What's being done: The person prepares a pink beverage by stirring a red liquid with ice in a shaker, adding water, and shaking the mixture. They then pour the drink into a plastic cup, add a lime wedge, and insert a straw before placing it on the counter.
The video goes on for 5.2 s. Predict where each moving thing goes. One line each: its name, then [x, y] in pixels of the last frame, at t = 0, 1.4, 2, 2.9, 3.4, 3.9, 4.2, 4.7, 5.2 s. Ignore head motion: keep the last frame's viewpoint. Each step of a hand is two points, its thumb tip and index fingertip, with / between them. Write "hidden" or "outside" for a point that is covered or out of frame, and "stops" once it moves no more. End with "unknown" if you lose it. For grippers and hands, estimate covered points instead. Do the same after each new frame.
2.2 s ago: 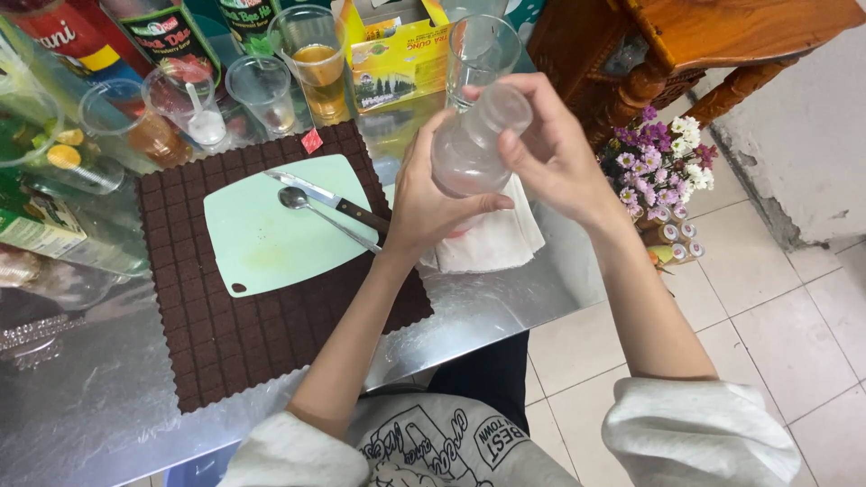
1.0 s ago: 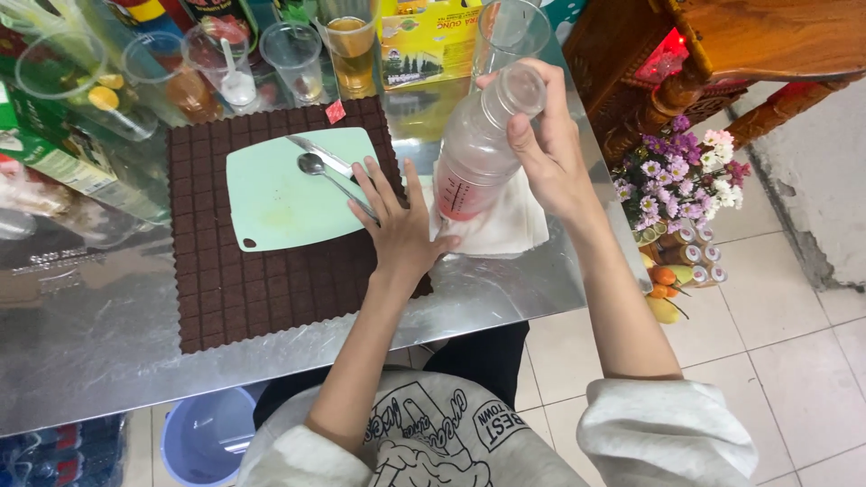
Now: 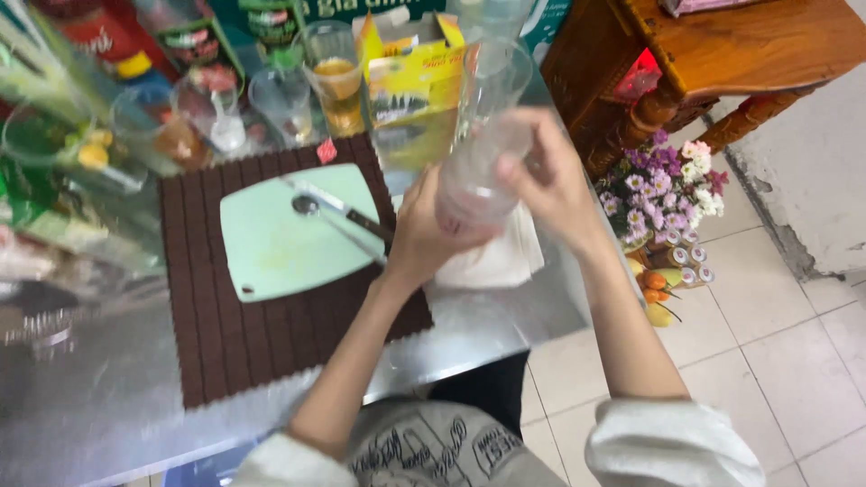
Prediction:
translucent shaker body: [468, 203] [499, 229] [504, 224] [571, 227] outside outside outside outside outside
domed shaker strainer lid: [487, 162] [517, 249] [542, 259] [595, 272] outside outside outside outside outside
small translucent shaker cap: [509, 135] [531, 262] [563, 277] [612, 309] outside outside outside outside outside
left hand: [501, 237]/[454, 160] [460, 223]/[460, 243] [469, 230]/[457, 246] [529, 203]/[553, 220] outside outside outside outside outside
right hand: [491, 166]/[497, 116] [562, 253]/[531, 185] [576, 275]/[567, 222] [653, 312]/[618, 190] outside outside outside outside outside

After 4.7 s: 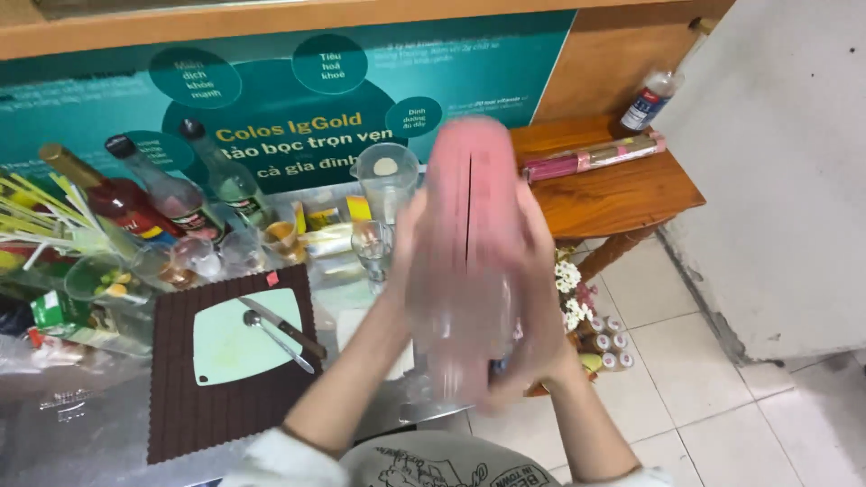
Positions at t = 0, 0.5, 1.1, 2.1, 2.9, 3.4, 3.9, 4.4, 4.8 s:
translucent shaker body: [471, 203] [457, 141] [467, 143] [468, 188] [442, 166] [443, 208] [452, 212] [429, 181] [456, 213]
domed shaker strainer lid: [464, 308] [460, 203] [469, 189] [459, 279] [449, 223] [445, 301] [456, 302] [440, 226] [459, 301]
small translucent shaker cap: [459, 375] [463, 248] [470, 232] [453, 342] [455, 264] [445, 360] [460, 368] [450, 255] [463, 362]
left hand: [435, 178]/[472, 187] [431, 133]/[472, 140] [465, 129]/[475, 147] [436, 165]/[479, 169] [417, 153]/[445, 148] [409, 189]/[446, 182] [411, 193]/[465, 194] [407, 175]/[434, 167] [423, 205]/[447, 196]
right hand: [476, 237]/[503, 163] [452, 317]/[500, 151] [469, 256]/[523, 143] [492, 159]/[484, 119] [457, 254]/[496, 174] [476, 230]/[507, 186] [483, 224]/[491, 173] [480, 241]/[472, 174] [485, 232]/[490, 183]

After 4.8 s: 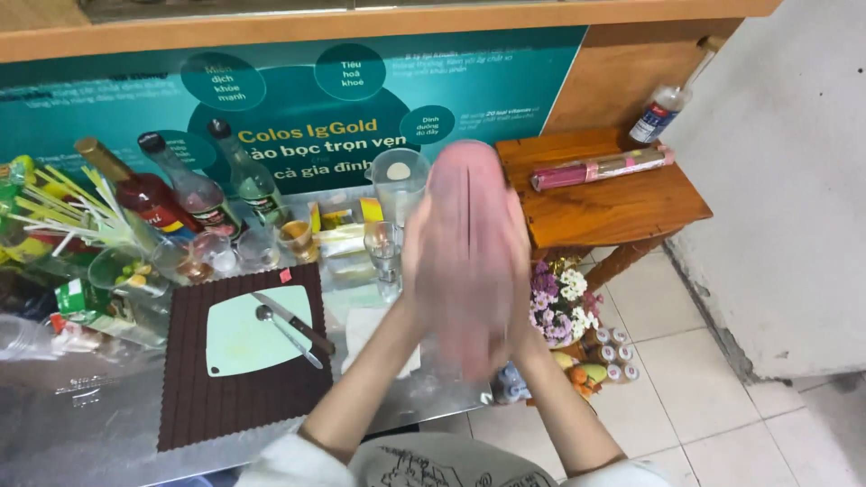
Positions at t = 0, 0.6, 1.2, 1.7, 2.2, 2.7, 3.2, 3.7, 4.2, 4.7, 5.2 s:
translucent shaker body: [467, 210] [475, 220] [484, 222] [467, 189] [473, 197] [456, 178] [477, 167] [502, 226] [504, 175] [503, 177] [473, 192]
domed shaker strainer lid: [467, 295] [476, 325] [480, 323] [468, 257] [473, 276] [457, 254] [479, 241] [493, 331] [511, 236] [501, 264] [471, 279]
small translucent shaker cap: [470, 354] [477, 387] [477, 385] [469, 303] [473, 329] [457, 308] [480, 293] [489, 385] [513, 281] [501, 319] [468, 339]
left hand: [434, 202]/[457, 195] [428, 189]/[452, 160] [446, 211]/[455, 155] [431, 188]/[466, 181] [439, 182]/[468, 176] [428, 167]/[459, 166] [452, 157]/[443, 127] [468, 200]/[489, 212] [483, 189]/[490, 171] [466, 167]/[488, 151] [443, 177]/[473, 164]
right hand: [497, 225]/[502, 179] [495, 221]/[500, 173] [525, 230]/[522, 191] [489, 239]/[503, 190] [483, 235]/[513, 167] [455, 272]/[501, 178] [483, 259]/[514, 179] [547, 249]/[526, 236] [501, 283]/[547, 189] [524, 354]/[560, 205] [470, 264]/[526, 168]

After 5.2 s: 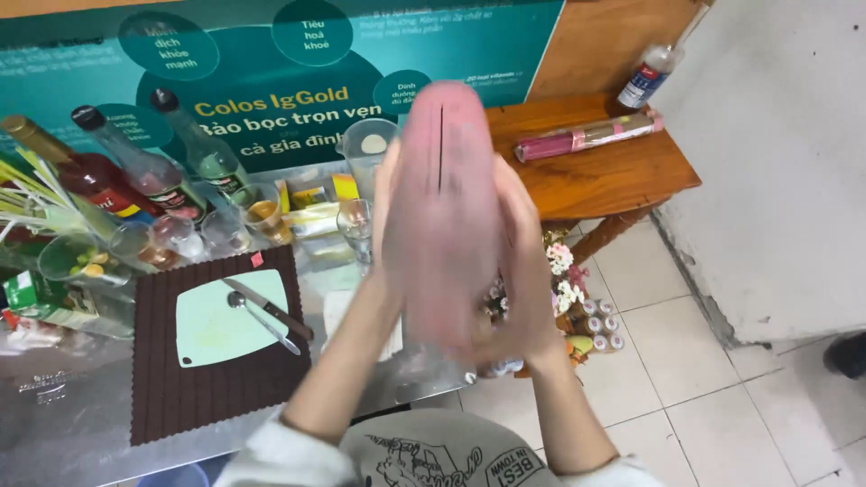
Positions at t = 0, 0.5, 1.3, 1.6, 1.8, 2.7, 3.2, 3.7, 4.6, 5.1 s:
translucent shaker body: [444, 162] [423, 129] [421, 180] [420, 234] [434, 235] [466, 238] [452, 228] [408, 225] [339, 326] [315, 332]
domed shaker strainer lid: [444, 257] [429, 209] [428, 265] [422, 222] [439, 200] [496, 140] [480, 132] [417, 159] [345, 311] [312, 323]
small translucent shaker cap: [441, 321] [431, 263] [430, 322] [421, 213] [438, 162] [516, 73] [498, 66] [418, 115] [342, 303] [382, 284]
left hand: [412, 147]/[447, 132] [403, 123]/[407, 88] [398, 167]/[399, 138] [379, 190]/[435, 201] [387, 232]/[441, 252] [348, 254]/[405, 250] [347, 250]/[401, 245] [331, 263]/[334, 235] [362, 338]/[323, 299] [340, 347]/[293, 310]
right hand: [440, 241]/[498, 134] [422, 311]/[471, 141] [414, 286]/[462, 165] [400, 289]/[461, 159] [417, 256]/[451, 147] [465, 214]/[491, 104] [442, 199]/[477, 98] [387, 229]/[420, 129] [345, 321]/[331, 291] [365, 309]/[373, 273]

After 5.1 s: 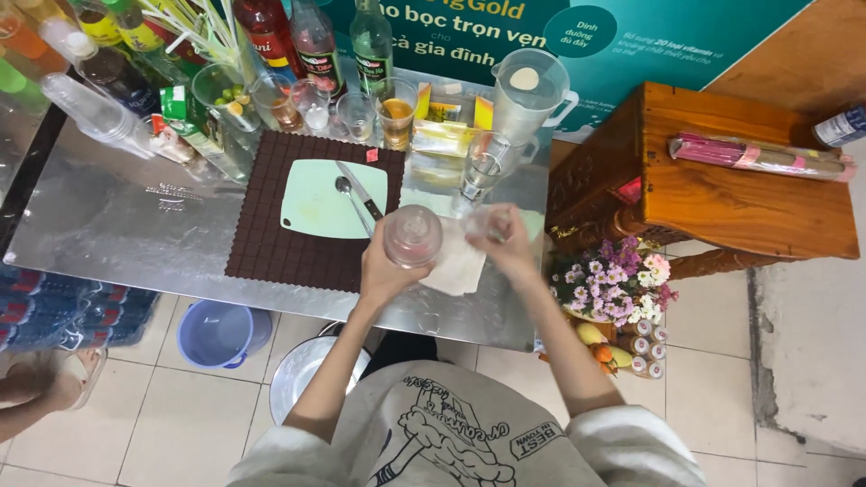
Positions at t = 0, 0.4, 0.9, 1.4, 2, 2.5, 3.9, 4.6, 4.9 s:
translucent shaker body: [411, 243] [386, 248] [352, 256] [394, 221] [410, 209] [404, 192] [324, 256] [274, 234] [194, 200]
domed shaker strainer lid: [411, 234] [386, 239] [352, 249] [395, 211] [408, 194] [409, 152] [422, 179] [417, 189] [417, 189]
small translucent shaker cap: [487, 225] [451, 241] [425, 206] hidden hidden hidden hidden hidden hidden
left hand: [430, 267]/[397, 216] [410, 271]/[373, 221] [380, 277]/[335, 230] [425, 246]/[376, 202] [422, 248]/[402, 182] [434, 228]/[411, 170] [360, 275]/[312, 234] [311, 249]/[255, 218] [236, 201]/[171, 194]
right hand: [463, 242]/[482, 211] [436, 249]/[446, 223] [415, 215]/[429, 192] [385, 258]/[392, 171] [397, 235]/[394, 160] [403, 210]/[387, 111] [405, 199]/[441, 158] [403, 223]/[443, 177] [425, 254]/[442, 222]

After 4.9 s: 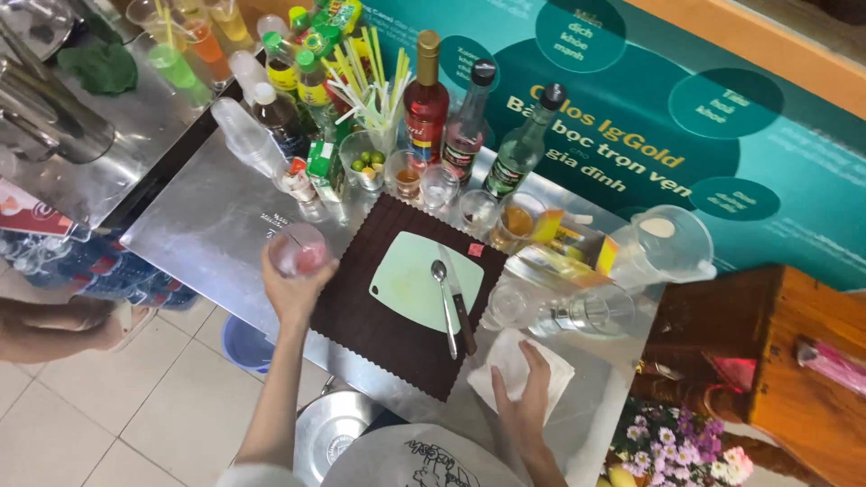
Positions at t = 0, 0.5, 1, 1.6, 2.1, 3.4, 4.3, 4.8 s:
translucent shaker body: [300, 253] [298, 247] [302, 246] [302, 246] [302, 246] [302, 246] [557, 291] [660, 383]
clear plastic cup: [235, 122] [235, 122] [235, 122] [235, 122] [226, 109] [241, 375] [477, 332] [548, 407]
left hand: [335, 262]/[281, 236] [333, 264]/[270, 233] [221, 246]/[206, 240] [242, 128]/[198, 103] [241, 109]/[211, 96] [277, 388]/[271, 380] [480, 373]/[463, 303] [536, 440]/[536, 365]
right hand: [495, 371]/[522, 343] [501, 386]/[519, 360] [496, 408]/[512, 381] [497, 359]/[506, 343] [489, 356]/[495, 340] [320, 291]/[348, 238] [536, 302]/[575, 249] [636, 351]/[664, 369]

